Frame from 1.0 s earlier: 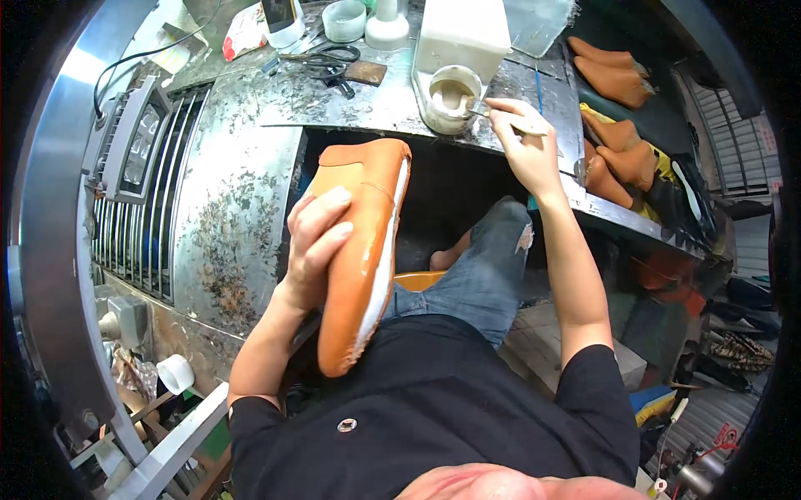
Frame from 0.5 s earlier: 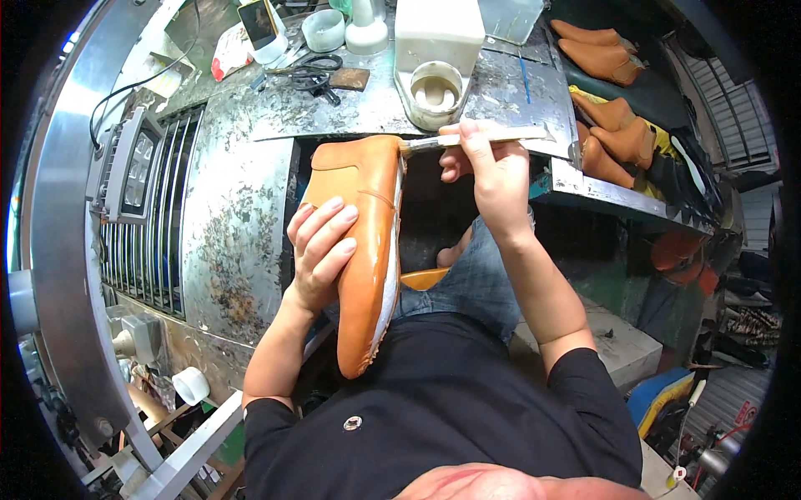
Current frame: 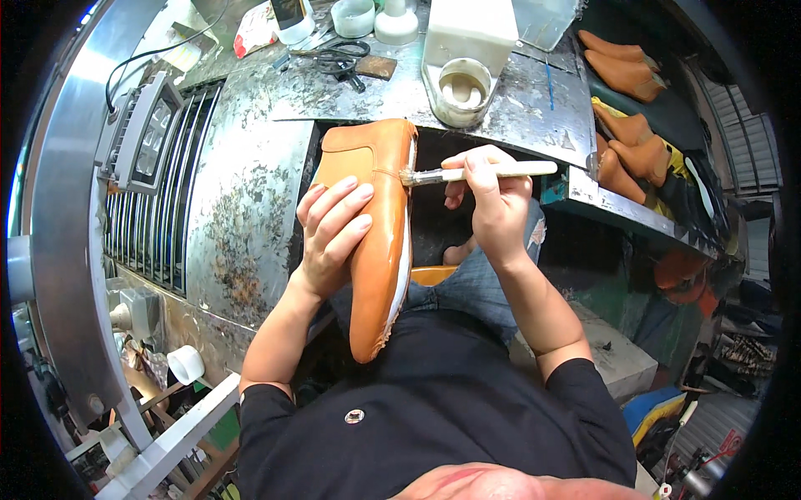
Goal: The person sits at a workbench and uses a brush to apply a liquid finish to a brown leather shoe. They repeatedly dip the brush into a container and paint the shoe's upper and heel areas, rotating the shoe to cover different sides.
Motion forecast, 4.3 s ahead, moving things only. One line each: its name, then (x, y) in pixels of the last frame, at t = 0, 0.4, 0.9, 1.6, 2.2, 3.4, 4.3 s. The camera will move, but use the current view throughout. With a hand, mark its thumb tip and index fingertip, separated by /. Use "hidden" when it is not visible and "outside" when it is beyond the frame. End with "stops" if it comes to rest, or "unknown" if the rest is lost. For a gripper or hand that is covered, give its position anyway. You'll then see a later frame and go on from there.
pale-handled paintbrush: (479, 172) (477, 185) (483, 204) (490, 261) (518, 250) (508, 89) (481, 105)
left hand: (377, 234)/(367, 222) (374, 226)/(369, 210) (371, 207)/(375, 181) (364, 199)/(376, 157) (382, 200)/(367, 150) (378, 209)/(378, 177) (408, 237)/(387, 168)
right hand: (471, 156)/(447, 166) (467, 167)/(446, 178) (476, 188)/(452, 193) (482, 253)/(461, 242) (535, 250)/(496, 235) (496, 84)/(488, 84) (468, 90)/(447, 108)

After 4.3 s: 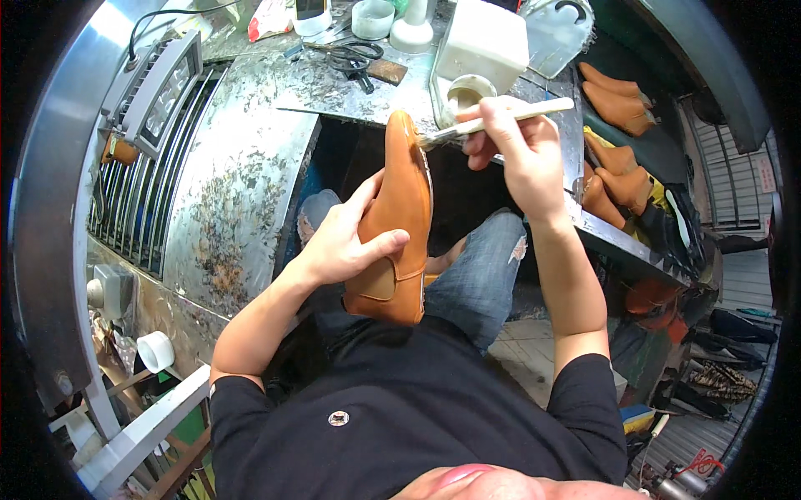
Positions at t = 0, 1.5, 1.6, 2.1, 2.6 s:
pale-handled paintbrush: (496, 120) (472, 199) (471, 207) (469, 233) (465, 195)
left hand: (407, 238)/(391, 169) (373, 187)/(387, 176) (369, 183)/(384, 174) (365, 175)/(377, 164) (243, 160)/(213, 123)
right hand: (488, 105)/(462, 119) (450, 189)/(440, 192) (448, 198)/(437, 201) (450, 224)/(438, 232) (462, 185)/(445, 190)

